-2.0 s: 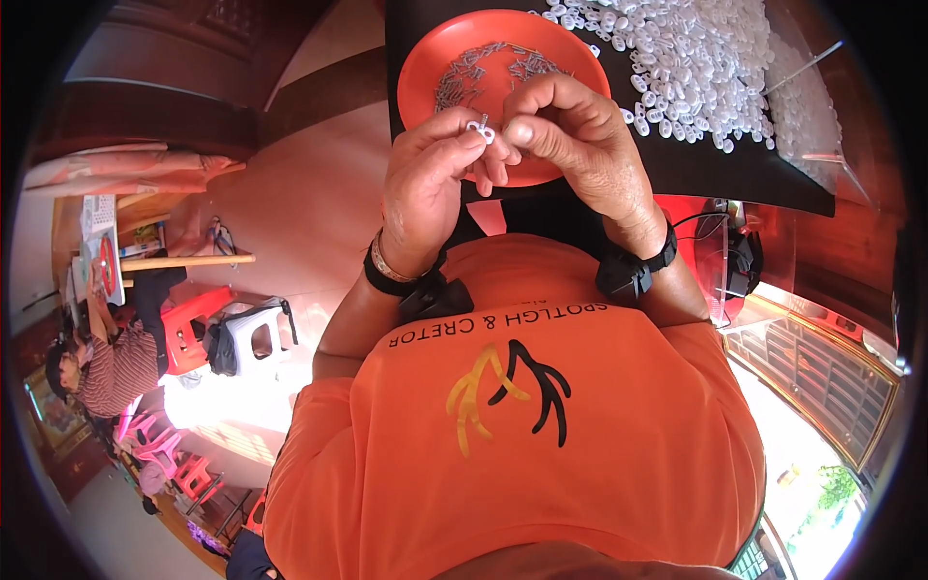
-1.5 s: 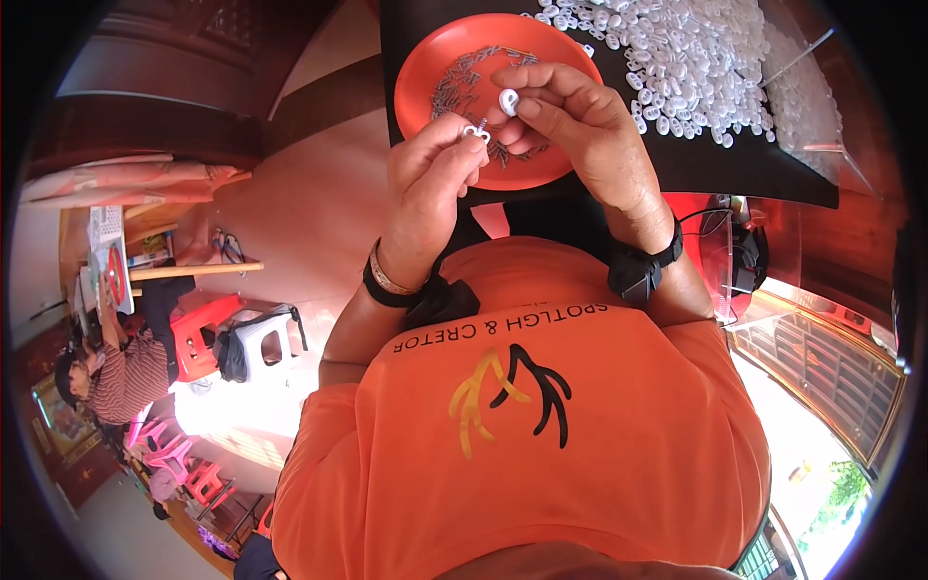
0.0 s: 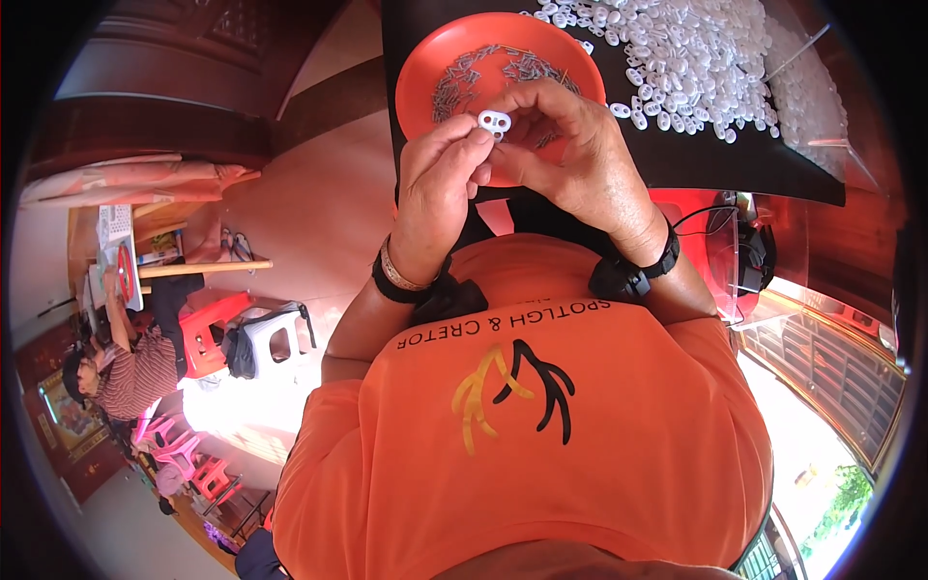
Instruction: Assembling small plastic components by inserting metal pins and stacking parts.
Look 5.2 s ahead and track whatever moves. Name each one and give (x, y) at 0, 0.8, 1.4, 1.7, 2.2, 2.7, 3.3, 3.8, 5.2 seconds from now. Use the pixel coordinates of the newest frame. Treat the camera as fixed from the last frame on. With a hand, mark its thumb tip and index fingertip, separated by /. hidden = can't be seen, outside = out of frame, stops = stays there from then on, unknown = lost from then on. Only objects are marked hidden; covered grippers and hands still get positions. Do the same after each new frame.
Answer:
white plastic base piece: (493, 132) (507, 144) (517, 140) (522, 138) hidden hidden hidden hidden hidden
white oval plastic cap: (494, 120) (507, 129) (518, 133) (523, 135) hidden hidden hidden hidden hidden
white plastic base piece: hidden hidden hidden hidden hidden hidden hidden (478, 109) (447, 121)
left hand: (481, 129)/(501, 142) (488, 122)/(510, 140) (475, 128)/(497, 147) (466, 133)/(493, 153) (439, 125)/(468, 140) (448, 134)/(473, 150) (448, 129)/(474, 146) (459, 104)/(489, 121) (440, 119)/(458, 139)
right hand: (497, 155)/(501, 111) (499, 161)/(501, 115) (496, 158)/(503, 136) (526, 153)/(533, 124) unknown

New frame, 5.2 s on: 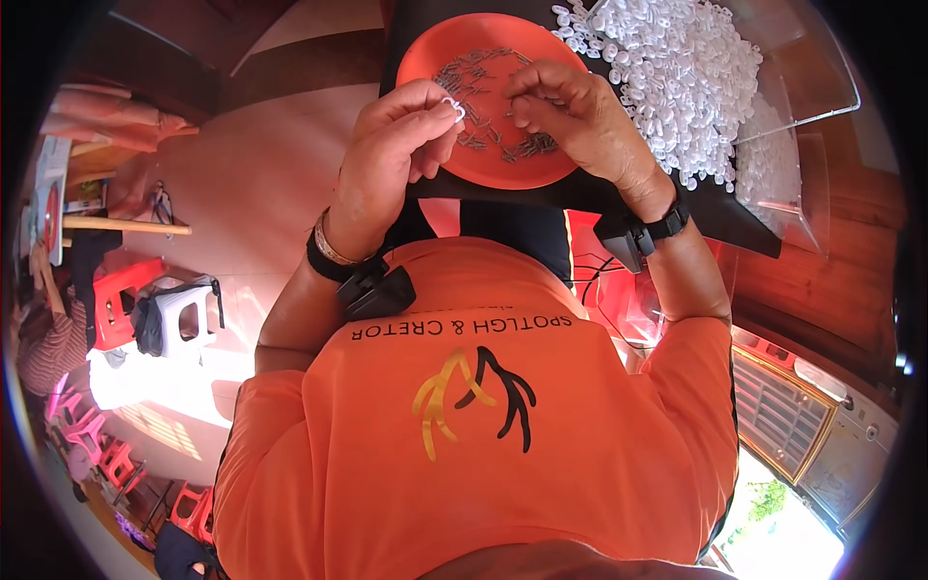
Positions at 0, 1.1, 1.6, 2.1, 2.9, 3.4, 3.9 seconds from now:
white plastic base piece: (454, 109) (496, 139) (491, 137) (476, 128) (476, 128) (483, 121) (474, 115)
white oval plastic cap: hidden hidden hidden (616, 74) (612, 74) (567, 91) (506, 109)
small metal pin: hidden (499, 130) (493, 126) (488, 122) (488, 123) (494, 113) (484, 106)
left hand: (449, 105)/(458, 130) (496, 141)/(489, 156) (489, 138)/(479, 159) (473, 127)/(468, 150) (472, 127)/(470, 150) (478, 114)/(484, 139) (461, 109)/(478, 131)
right hand: (518, 110)/(510, 101) (518, 136)/(518, 132) (522, 120)/(513, 105) (624, 74)/(619, 60) (615, 72)/(615, 63) (573, 101)/(560, 77) (516, 115)/(507, 97)

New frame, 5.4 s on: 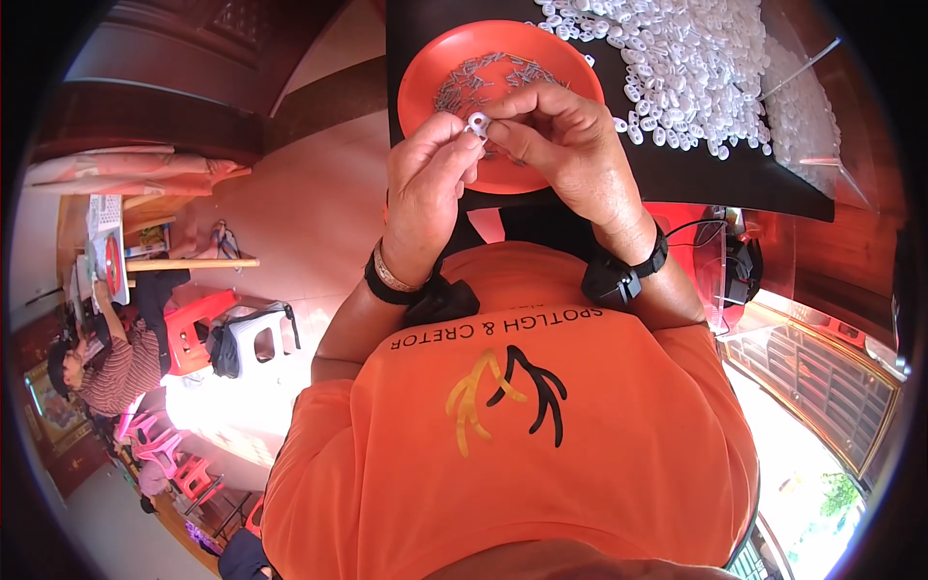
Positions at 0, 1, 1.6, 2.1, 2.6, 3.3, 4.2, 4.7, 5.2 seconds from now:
white plastic base piece: (474, 132) (489, 138) (492, 138) hidden hidden hidden hidden hidden hidden
white oval plastic cap: (478, 122) (491, 126) (493, 134) hidden hidden hidden hidden hidden hidden
white plastic base piece: hidden hidden hidden hidden hidden hidden (608, 63) (560, 68) (473, 88)
left hand: (472, 137)/(479, 154) (469, 120)/(490, 135) (468, 125)/(487, 144) (197, 333)/(193, 318) (253, 557)/(188, 563) (283, 557)/(257, 563) (443, 126)/(468, 137) (504, 95)/(532, 136) (461, 88)/(492, 105)
right hand: (495, 132)/(490, 118) (483, 149)/(486, 114) (488, 143)/(487, 129) (740, 84)/(753, 64) (756, 79)/(752, 63) (636, 105)/(633, 98) (620, 62)/(616, 59) (541, 111)/(527, 93) (489, 104)/(464, 80)

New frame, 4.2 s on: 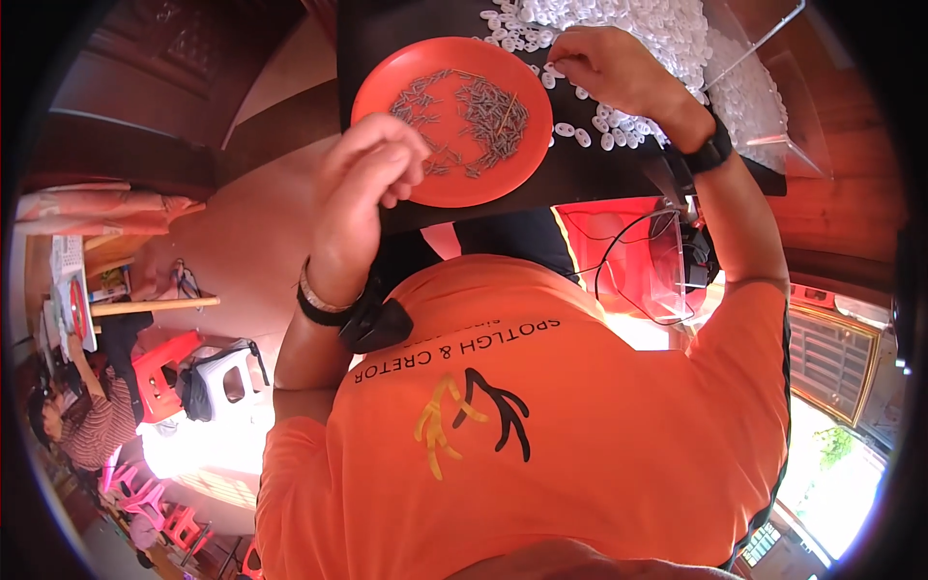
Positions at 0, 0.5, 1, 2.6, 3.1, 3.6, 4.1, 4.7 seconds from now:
white plastic base piece: (552, 71) (507, 80) (425, 105) (408, 136) (407, 137) (406, 138) (405, 139) hidden
left hand: (397, 145)/(421, 154) (454, 110)/(483, 148) (413, 107)/(443, 121) (403, 137)/(419, 160) stops
right hand: (564, 69)/(560, 67) (491, 123)/(477, 106) (442, 120)/(417, 98) (492, 120)/(493, 109) (480, 124)/(476, 119) (479, 129)/(476, 127) (492, 117)/(479, 109) (471, 127)/(454, 120)

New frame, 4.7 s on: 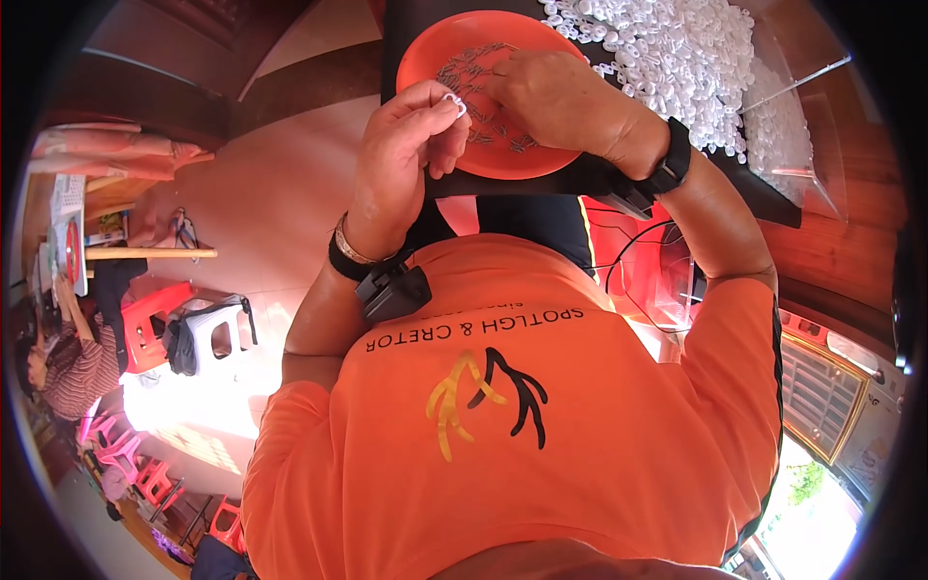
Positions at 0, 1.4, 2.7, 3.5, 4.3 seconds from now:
white plastic base piece: hidden (455, 106) (463, 89) (374, 71) (482, 59)
right hand: (514, 105)/(498, 95) (556, 102)/(550, 102) (534, 82)/(536, 79) (539, 92)/(530, 85) (535, 48)/(524, 52)

